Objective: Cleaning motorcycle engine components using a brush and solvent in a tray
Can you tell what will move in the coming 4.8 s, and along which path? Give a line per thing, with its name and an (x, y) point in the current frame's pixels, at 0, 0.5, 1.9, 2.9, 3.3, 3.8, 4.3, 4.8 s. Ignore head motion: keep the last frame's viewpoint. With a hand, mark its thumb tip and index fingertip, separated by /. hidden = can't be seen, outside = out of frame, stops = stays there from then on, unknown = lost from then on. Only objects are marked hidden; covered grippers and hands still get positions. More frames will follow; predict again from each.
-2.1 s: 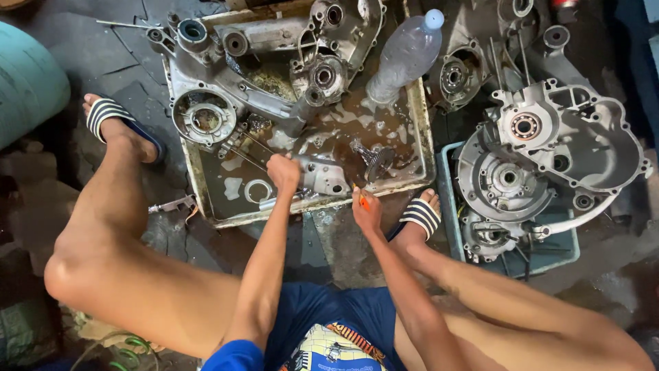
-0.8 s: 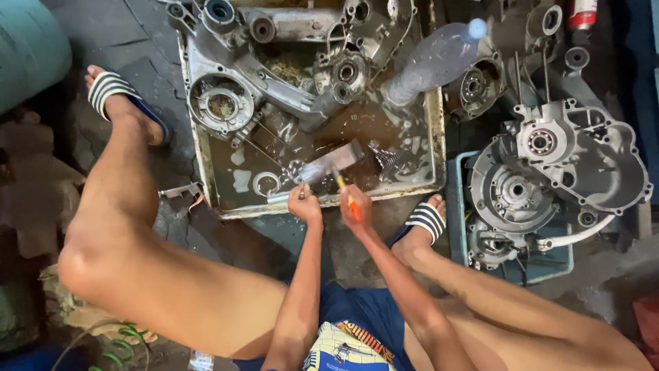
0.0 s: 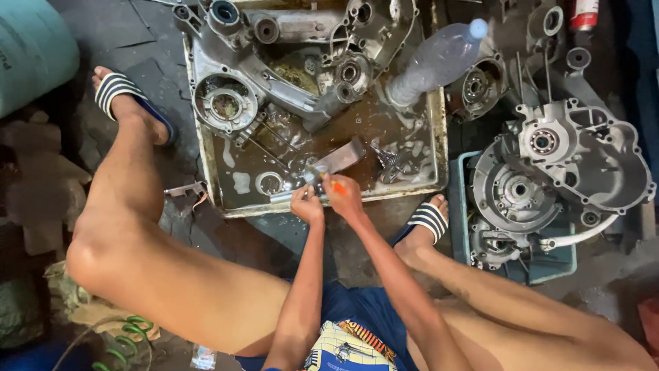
orange-handled brush: (333, 183) (339, 176) (365, 196) (351, 193) (366, 182) (370, 189) (363, 189) (372, 189)
left hand: (311, 186)/(307, 184) (313, 185)/(309, 184) (310, 189)/(309, 188) (310, 185)/(307, 186) (309, 184)/(305, 185) (308, 184)/(307, 184) (308, 185)/(308, 186) (295, 183)/(297, 181)
right hand: (324, 176)/(325, 185) (329, 171)/(330, 177) (367, 189)/(364, 207) (346, 186)/(349, 195) (367, 176)/(363, 187) (372, 182)/(365, 189) (362, 183)/(359, 194) (370, 189)/(362, 193)

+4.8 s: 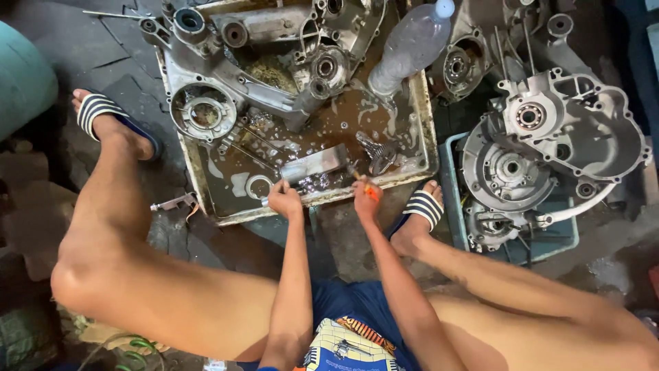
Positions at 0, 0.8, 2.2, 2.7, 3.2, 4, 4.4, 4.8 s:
orange-handled brush: (361, 181) (357, 164) (357, 183) (346, 189) (349, 188) (354, 182) (343, 172) (339, 172)
right hand: (360, 181)/(352, 187) (356, 155)/(345, 166) (354, 181)/(345, 186) (349, 183)/(341, 196) (351, 185)/(338, 193) (351, 180)/(342, 181) (336, 170)/(333, 175) (339, 166)/(336, 181)

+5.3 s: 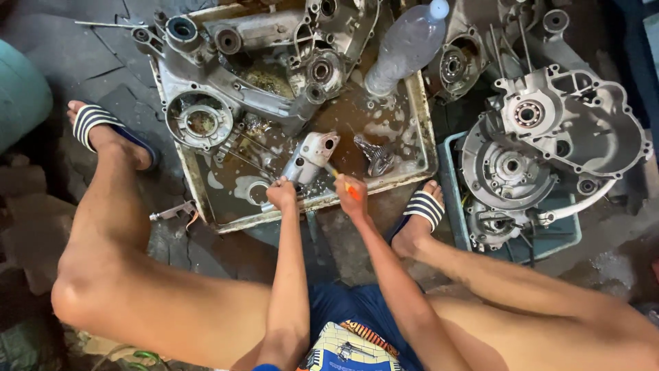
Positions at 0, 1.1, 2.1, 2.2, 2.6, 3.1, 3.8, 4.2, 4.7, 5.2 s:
orange-handled brush: (341, 180) (344, 179) (324, 190) (317, 193) (317, 183) (309, 181) (327, 190) (334, 195) (358, 182) (342, 178)
left hand: (283, 179)/(283, 182) (290, 184)/(290, 189) (294, 188)/(299, 189) (293, 189)/(296, 190) (296, 187)/(297, 186) (300, 185)/(299, 186) (301, 187)/(302, 190) (300, 186)/(301, 191) stops
right hand: (338, 176)/(336, 186) (339, 171)/(332, 184) (318, 184)/(317, 194) (314, 185)/(315, 195) (309, 182)/(316, 191) (299, 181)/(307, 185) (323, 193)/(326, 192) (329, 194)/(332, 197) (355, 182)/(349, 187) (347, 173)/(337, 187)

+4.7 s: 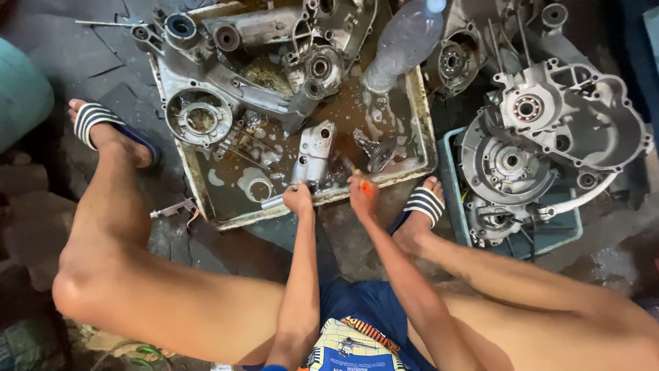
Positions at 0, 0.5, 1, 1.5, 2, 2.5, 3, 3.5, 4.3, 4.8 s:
orange-handled brush: (358, 178) (342, 174) (343, 163) (353, 181) (348, 184) (362, 180) (332, 180) (330, 151) (355, 168) (351, 175)
right hand: (355, 178)/(349, 184) (347, 170)/(337, 183) (344, 158)/(336, 170) (348, 179)/(343, 188) (350, 177)/(340, 190) (358, 178)/(349, 183) (320, 175)/(319, 184) (318, 152)/(329, 164) (350, 162)/(348, 178) (351, 169)/(342, 178)

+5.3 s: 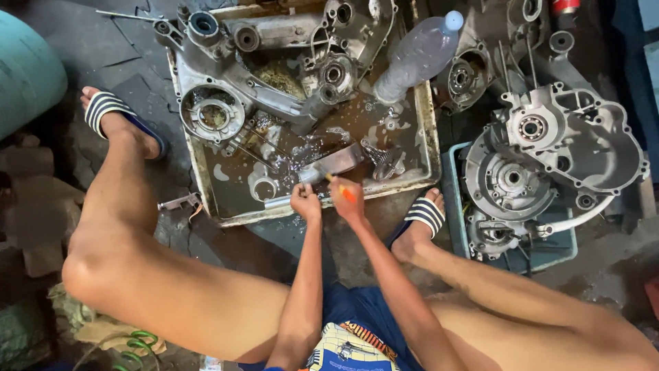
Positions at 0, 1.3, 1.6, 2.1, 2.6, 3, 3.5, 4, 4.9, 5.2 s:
orange-handled brush: (339, 187) (334, 191) (343, 185) (352, 183) (353, 183) (349, 179) (356, 176) (363, 180) (354, 192) (357, 185)
right hand: (334, 175)/(329, 188) (334, 183)/(329, 196) (344, 179)/(334, 188) (349, 173)/(343, 182) (352, 173)/(343, 182) (343, 171)/(337, 180) (348, 173)/(343, 183) (367, 174)/(353, 181) (354, 184)/(350, 191) (360, 182)/(356, 190)

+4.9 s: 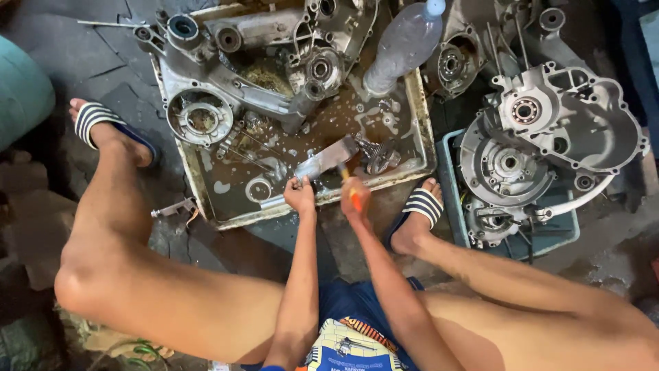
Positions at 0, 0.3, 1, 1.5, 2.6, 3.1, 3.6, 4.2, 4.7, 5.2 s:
silver metal engine cover: (326, 159) (325, 159) (327, 158) (326, 159) (307, 164) stops
orange-handled brush: (350, 187) (352, 179) (351, 181) (357, 167) (357, 167) (352, 166) (353, 165) (351, 168) (350, 182) (353, 170)
left hand: (305, 178)/(301, 180) (305, 178)/(301, 182) (306, 178)/(303, 180) (306, 178)/(303, 180) (282, 179)/(277, 179) stops
right hand: (349, 179)/(346, 186) (354, 176)/(351, 185) (352, 176)/(346, 182) (357, 158)/(352, 168) (358, 160)/(345, 171) (354, 159)/(341, 169) (353, 157)/(341, 167) (349, 161)/(338, 171) (351, 173)/(335, 181) (353, 162)/(340, 173)

